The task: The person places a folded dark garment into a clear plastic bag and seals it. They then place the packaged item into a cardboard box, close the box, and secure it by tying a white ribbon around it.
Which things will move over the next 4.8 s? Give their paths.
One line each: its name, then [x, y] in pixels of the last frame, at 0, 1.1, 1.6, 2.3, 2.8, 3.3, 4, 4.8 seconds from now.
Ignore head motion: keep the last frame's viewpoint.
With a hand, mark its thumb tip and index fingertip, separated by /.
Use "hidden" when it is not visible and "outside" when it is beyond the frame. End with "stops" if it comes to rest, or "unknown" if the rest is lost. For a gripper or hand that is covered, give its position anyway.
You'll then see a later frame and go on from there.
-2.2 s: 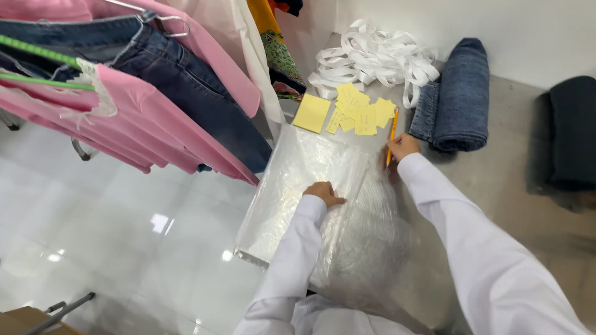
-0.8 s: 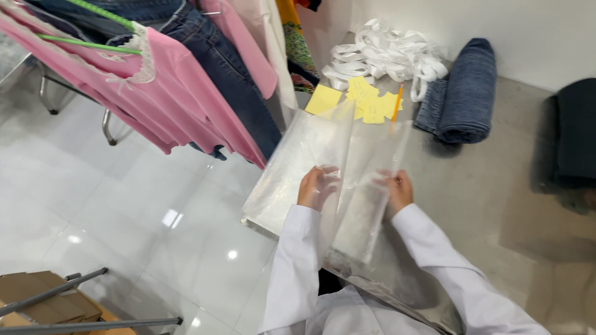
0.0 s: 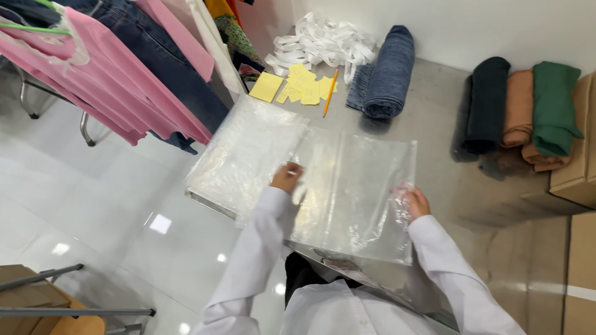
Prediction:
clear plastic zip bag: [343, 194] [317, 184] [323, 186] [320, 180] [323, 182] [316, 182] [308, 193] [313, 191]
left hand: [306, 170]/[302, 168] [388, 197]/[383, 198] [392, 243]/[382, 227] [367, 214]/[360, 219] [356, 214]/[358, 218] [303, 191]/[307, 195] [343, 193]/[349, 200] [372, 198]/[371, 200]
right hand: [405, 189]/[404, 184] [376, 230]/[383, 225] [383, 215]/[384, 224] [386, 191]/[387, 195] [356, 211]/[357, 218] [382, 156]/[382, 160] [354, 193]/[356, 191] [370, 210]/[376, 208]

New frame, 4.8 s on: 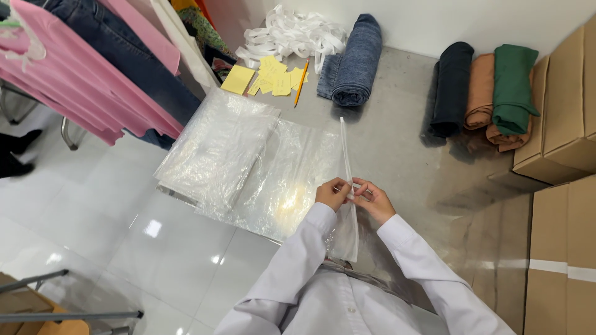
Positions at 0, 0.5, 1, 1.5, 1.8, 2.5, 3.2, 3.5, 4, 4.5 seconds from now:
clear plastic zip bag: [293, 181] [302, 174] [301, 171] [301, 165] [299, 168] [297, 171] [306, 174] [304, 168] [299, 168] [297, 172]
rolled black garment: [452, 89] [452, 89] [452, 89] [446, 80] [443, 97] [423, 157] [429, 157] [405, 151] [399, 154] [386, 159]
left hand: [352, 186]/[352, 188] [338, 167]/[335, 170] [349, 166]/[345, 156] [352, 162]/[348, 155] [349, 164]/[345, 156] [352, 170]/[347, 162] [358, 172]/[354, 164] [358, 169]/[352, 163] [351, 169]/[346, 164] [350, 168]/[346, 173]
right hand: [350, 197]/[356, 196] [371, 183]/[378, 184] [427, 129]/[449, 138] [438, 110]/[444, 121] [435, 132]/[439, 139] [433, 194]/[453, 196] [409, 157]/[432, 156] [390, 162]/[419, 148] [394, 157]/[411, 157] [371, 168]/[397, 160]

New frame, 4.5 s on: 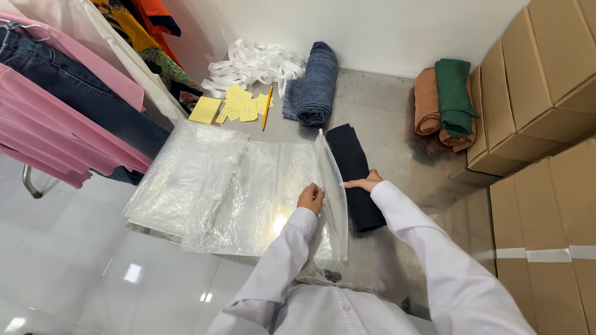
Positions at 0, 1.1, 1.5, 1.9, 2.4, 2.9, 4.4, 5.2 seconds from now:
clear plastic zip bag: [272, 198] [281, 199] [314, 182] [344, 172] [389, 156] [375, 168] [360, 205] [356, 210]
rolled black garment: [355, 177] [401, 223] [346, 175] [351, 164] [398, 153] [373, 166] [345, 158] [339, 151]
left hand: [324, 189]/[320, 194] [346, 185]/[339, 186] [397, 190]/[386, 194] [411, 198]/[405, 204] [391, 187]/[385, 167] [363, 197]/[373, 185] [317, 233]/[316, 231] [306, 203]/[300, 201]
right hand: [342, 187]/[367, 176] [379, 228]/[369, 210] [353, 191]/[348, 180] [361, 183]/[358, 166] [398, 151]/[388, 153] [374, 160]/[371, 157] [339, 148]/[337, 152] [379, 255]/[372, 243]

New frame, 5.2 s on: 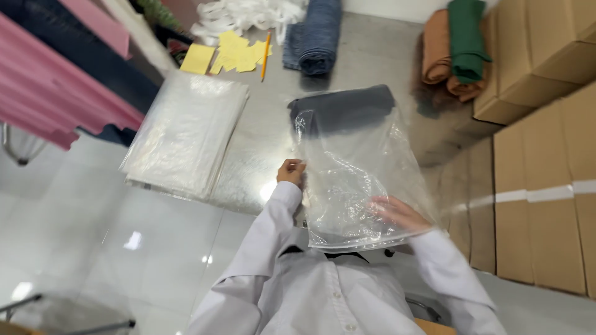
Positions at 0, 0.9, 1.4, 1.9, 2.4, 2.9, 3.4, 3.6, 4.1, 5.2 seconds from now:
clear plastic zip bag: [359, 169] [345, 167] [343, 168] [337, 174] [336, 179] [338, 183] [342, 192] stops
left hand: [307, 164]/[302, 162] [286, 177]/[285, 174] [290, 202]/[284, 195] [266, 215]/[267, 214] [405, 278]/[404, 260] [402, 259]/[399, 268] [392, 251]/[392, 259] [393, 249]/[393, 258] [392, 249]/[392, 259] [396, 251]/[398, 260]
right hand: [383, 210]/[375, 200] [416, 217]/[417, 216] [415, 222]/[418, 220] [413, 238]/[414, 240] [398, 240]/[391, 240] [397, 253]/[396, 263] [397, 253]/[405, 267] [401, 252]/[404, 272] [396, 258]/[402, 273] [399, 253]/[405, 268]

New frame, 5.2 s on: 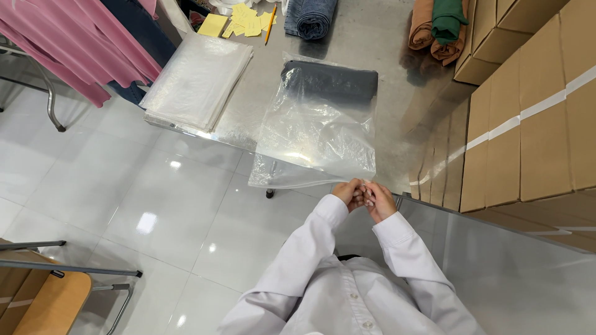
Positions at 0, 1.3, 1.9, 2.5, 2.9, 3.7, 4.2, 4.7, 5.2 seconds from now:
clear plastic zip bag: [319, 123] [321, 129] [327, 116] [320, 111] [325, 64] [328, 86] [330, 90] [326, 65] [329, 61]
left hand: [365, 182]/[366, 191] [246, 163]/[240, 167] [268, 128]/[261, 127] [264, 85]/[261, 89] [276, 9]/[274, 15] [278, 91]/[274, 102] [281, 95]/[279, 98] [330, 51]/[319, 33] [328, 57]/[326, 38]
right hand: [365, 180]/[369, 193] [391, 180]/[391, 179] [375, 138]/[377, 138] [386, 98]/[385, 98] [405, 16]/[404, 20] [380, 114]/[378, 119] [381, 104]/[379, 114] [337, 59]/[355, 33] [331, 63]/[345, 41]

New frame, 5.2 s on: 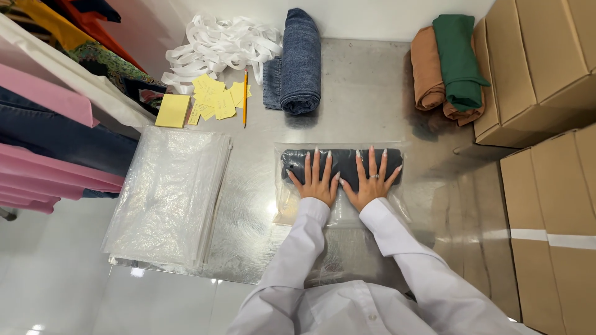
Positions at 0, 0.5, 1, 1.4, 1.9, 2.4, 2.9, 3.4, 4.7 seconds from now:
clear plastic zip bag: [341, 183] [340, 183] [340, 183] [341, 183] [338, 183] [341, 186] [341, 186] [341, 186] [252, 186]
rolled black garment: [341, 167] [341, 167] [341, 167] [341, 167] [341, 167] [341, 167] [341, 167] [341, 167] [244, 164]
left hand: [337, 174]/[332, 154] [336, 176]/[331, 157] [337, 179]/[332, 160] [338, 181]/[332, 162] [328, 187]/[314, 165] [284, 186]/[268, 173] [331, 215]/[329, 195] [276, 190]/[268, 187] [192, 180]/[183, 179]
right hand: [342, 179]/[355, 153] [340, 180]/[353, 155] [339, 181]/[352, 156] [339, 184]/[353, 158] [351, 189]/[369, 160] [404, 195]/[426, 177] [350, 220]/[344, 200] [410, 192]/[415, 180] [291, 153]/[298, 145]

